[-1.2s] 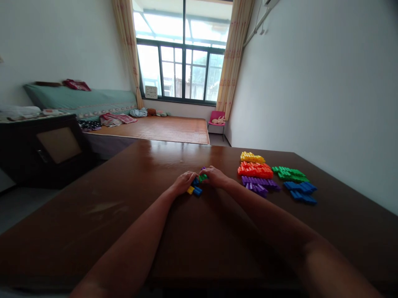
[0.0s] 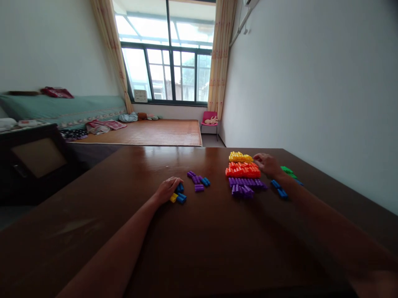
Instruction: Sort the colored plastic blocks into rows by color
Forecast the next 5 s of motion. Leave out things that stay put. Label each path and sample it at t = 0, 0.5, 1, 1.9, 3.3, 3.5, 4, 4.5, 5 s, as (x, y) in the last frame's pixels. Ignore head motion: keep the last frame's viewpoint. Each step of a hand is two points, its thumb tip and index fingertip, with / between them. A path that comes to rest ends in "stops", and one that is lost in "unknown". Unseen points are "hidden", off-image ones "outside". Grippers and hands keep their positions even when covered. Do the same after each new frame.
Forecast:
blue plastic block: (206, 182) (207, 181) (199, 188) (306, 194) (304, 199) stops
purple plastic block: (199, 188) (199, 188) (199, 188) (199, 188) (213, 187) (254, 183) (257, 194) hidden hidden
purple plastic block: (200, 179) (200, 179) (200, 179) (200, 179) (200, 179) (200, 179) (200, 179) (196, 179) (222, 180)
purple plastic block: (196, 180) (196, 180) (193, 184) (183, 181) (190, 193) stops
left hand: (180, 179)/(184, 184) (180, 180)/(184, 185) (188, 187)/(193, 180) (182, 183)/(182, 180) (181, 182)/(182, 187) stops
right hand: (254, 162)/(251, 161) (204, 186)/(206, 181) (197, 193)/(196, 186) (308, 194)/(312, 198) (213, 192)/(210, 184) (253, 185)/(254, 183) (262, 189)/(259, 186) (194, 180)/(196, 176) (224, 183)/(226, 181)

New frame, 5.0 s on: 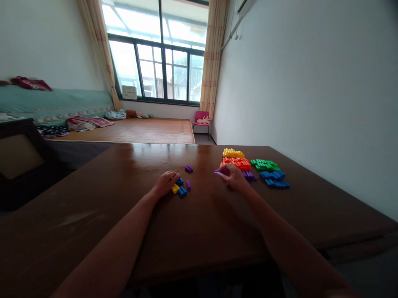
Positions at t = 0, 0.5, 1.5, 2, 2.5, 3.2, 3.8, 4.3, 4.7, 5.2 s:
purple plastic block: (218, 172) (254, 183) hidden hidden hidden hidden hidden hidden hidden hidden
purple plastic block: (188, 170) (188, 170) (190, 172) (257, 176) hidden hidden hidden hidden hidden hidden
purple plastic block: (188, 185) (188, 185) (188, 185) (188, 185) (188, 185) (190, 182) (246, 178) hidden hidden hidden
blue plastic block: (182, 192) (182, 192) (182, 192) (182, 192) (182, 192) (182, 192) (182, 192) (182, 192) (191, 191) (251, 172)
left hand: (180, 175)/(180, 180) (180, 176)/(180, 180) (179, 176)/(180, 180) (180, 175)/(180, 180) (179, 174)/(180, 179) (182, 177)/(182, 182) (182, 177)/(183, 180) (181, 176)/(183, 181) (187, 183)/(188, 179) (184, 180)/(186, 179)
right hand: (220, 174)/(221, 172) (253, 181)/(256, 185) (189, 174)/(189, 171) (259, 176)/(260, 175) (246, 176)/(245, 176) (187, 184)/(190, 181) (243, 178)/(243, 175) (209, 185)/(208, 183) (190, 194)/(190, 190) (251, 178)/(251, 173)

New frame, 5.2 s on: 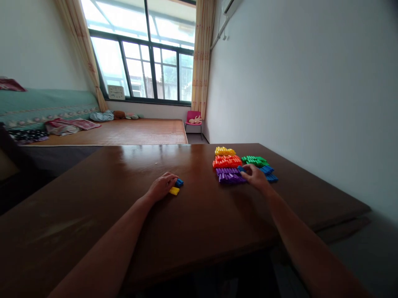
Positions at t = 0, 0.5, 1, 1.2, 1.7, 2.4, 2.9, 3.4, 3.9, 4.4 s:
blue plastic block: (241, 169) (268, 172) hidden hidden hidden hidden hidden hidden hidden hidden
blue plastic block: (179, 183) (179, 183) (178, 181) (181, 182) (271, 171) hidden hidden hidden hidden hidden
yellow plastic block: (174, 191) (174, 191) (174, 191) (174, 191) (174, 191) (174, 191) (199, 179) (278, 172) (275, 175) (275, 175)
left hand: (176, 180)/(179, 180) (175, 178)/(178, 179) (173, 176)/(175, 174) (173, 177)/(176, 176) (174, 177)/(175, 176) (172, 176)/(175, 176) (173, 176)/(175, 176) (172, 175)/(172, 176) (171, 175)/(172, 175) (170, 179)/(169, 174)
right hand: (242, 174)/(242, 170) (261, 170)/(264, 171) (180, 185)/(181, 181) (183, 186)/(183, 181) (267, 170)/(269, 169) (200, 187)/(198, 184) (202, 184)/(200, 178) (276, 173)/(278, 173) (289, 170)/(280, 173) (287, 173)/(278, 174)

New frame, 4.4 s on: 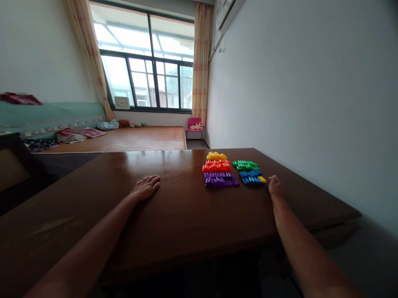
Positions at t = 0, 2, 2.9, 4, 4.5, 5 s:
yellow plastic block: (262, 180) (262, 180) (262, 179) hidden hidden (165, 177)
bunch of blue blocks: (251, 177) (251, 177) (251, 178) (214, 186) (177, 186) (165, 184)
bunch of purple blocks: (220, 180) (220, 180) (220, 180) (198, 186) (171, 181) (149, 178)
left hand: (159, 184)/(160, 178) (175, 179)/(173, 175) (175, 179)/(173, 175) (196, 200)/(195, 176) (168, 192)/(169, 175) (150, 180)/(147, 172)

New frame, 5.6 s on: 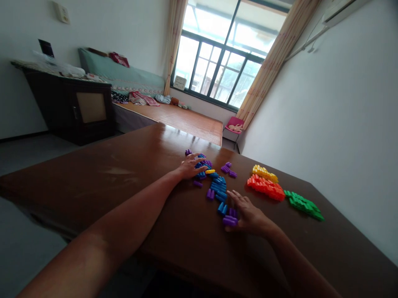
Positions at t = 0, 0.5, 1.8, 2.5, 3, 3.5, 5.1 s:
yellow plastic block: (210, 171) (204, 161) (206, 159) (207, 159) (207, 159) (207, 159) hidden
bunch of blue blocks: (215, 184) (204, 166) (210, 168) (187, 167) stops
bunch of purple blocks: (199, 161) (194, 160) (194, 158) (176, 164) stops
bunch of orange blocks: (266, 187) (266, 187) (266, 187) (261, 184) (231, 177) (219, 179) (217, 177)
bunch of yellow blocks: (265, 174) (265, 174) (265, 174) (265, 174) (265, 174) (265, 174) (252, 174)
left hand: (205, 170)/(205, 162) (198, 169)/(201, 159) (208, 163)/(206, 164) (231, 219)/(238, 211) (217, 199)/(225, 188) (212, 183)/(218, 169) (205, 169)/(212, 166)
right hand: (230, 226)/(228, 192) (207, 174)/(207, 167) (210, 172)/(211, 168) (270, 178)/(271, 179) (234, 173)/(237, 169) (219, 165)/(217, 161) (245, 166)/(247, 168)

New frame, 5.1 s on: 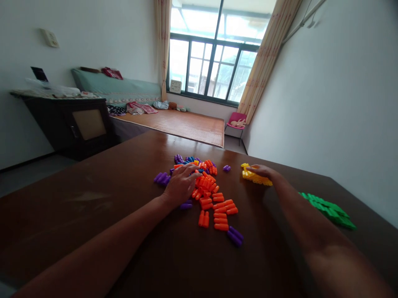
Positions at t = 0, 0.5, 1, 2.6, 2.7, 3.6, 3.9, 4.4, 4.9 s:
bunch of blue blocks: (188, 162) (188, 162) (188, 162) (188, 162) (188, 162) (188, 162) (188, 162) (177, 178) (165, 196)
bunch of purple blocks: (168, 173) (168, 173) (168, 173) (168, 173) (168, 173) (168, 173) (168, 173) (168, 173) (154, 213)
bunch of orange blocks: (208, 190) (197, 187) (184, 177) (179, 181) (179, 181) (179, 181) (179, 181) (179, 197) (177, 182)
bunch of yellow blocks: (256, 175) (220, 186) (210, 180) (211, 179) (211, 179) (211, 179) (211, 179) (194, 179) (192, 173)
bunch of green blocks: (328, 209) (328, 209) (328, 209) hidden (242, 189) (228, 198) (220, 204) (215, 187) (204, 174)
left hand: (194, 181)/(203, 177) (222, 249)/(235, 235) (202, 192)/(202, 192) (221, 225)/(231, 221) (225, 247)/(240, 239) (204, 195)/(211, 185) (198, 190)/(208, 185) (190, 175)/(191, 168) (179, 168)/(179, 166)
right hand: (247, 168)/(249, 170) (210, 176)/(214, 168) (224, 152)/(224, 153) unknown

